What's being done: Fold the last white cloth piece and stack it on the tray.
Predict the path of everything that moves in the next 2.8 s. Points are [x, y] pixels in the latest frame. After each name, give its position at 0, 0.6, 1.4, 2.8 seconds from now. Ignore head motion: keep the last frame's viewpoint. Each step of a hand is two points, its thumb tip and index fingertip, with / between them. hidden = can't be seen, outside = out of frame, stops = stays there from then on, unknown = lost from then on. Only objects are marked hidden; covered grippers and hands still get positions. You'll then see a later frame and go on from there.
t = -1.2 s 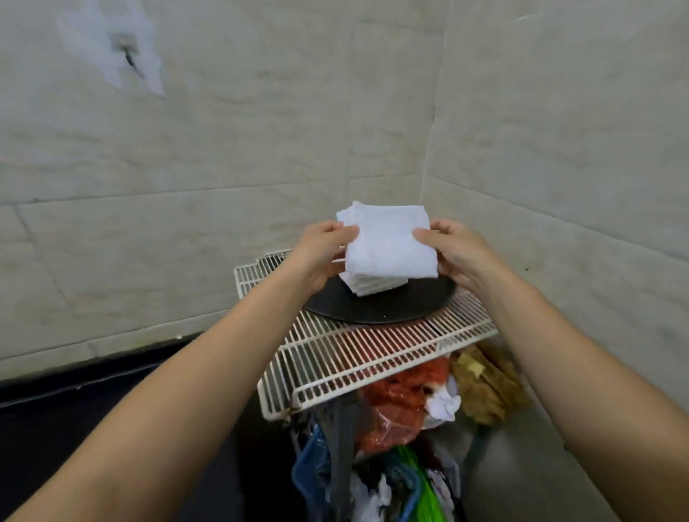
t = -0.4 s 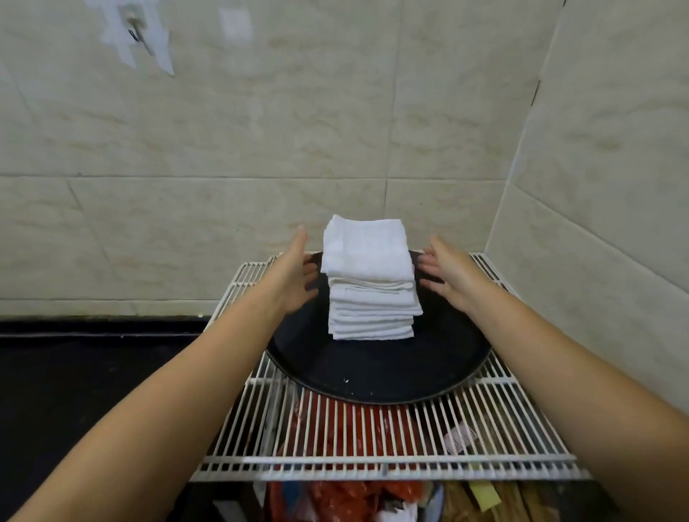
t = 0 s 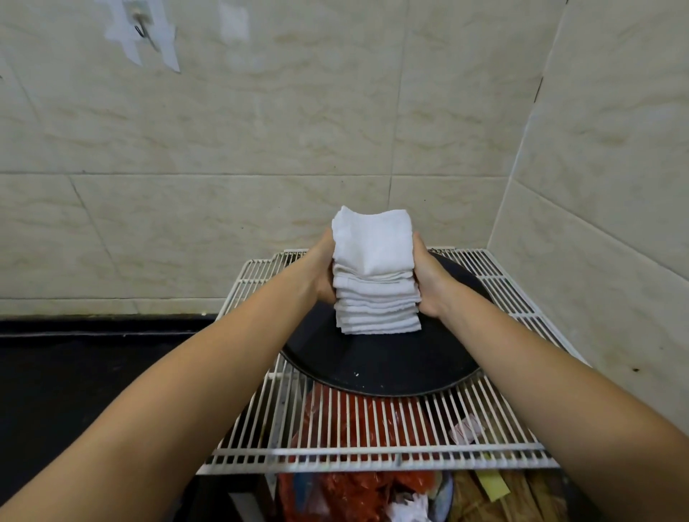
folded white cloth: [374, 241] [380, 246] [394, 252] [386, 253]
left hand: [364, 230]/[375, 261] [347, 239]/[380, 267] [382, 245]/[380, 267] [359, 227]/[384, 257]
right hand: [406, 229]/[372, 258] [412, 241]/[379, 264] [403, 292]/[438, 301] [414, 241]/[392, 257]

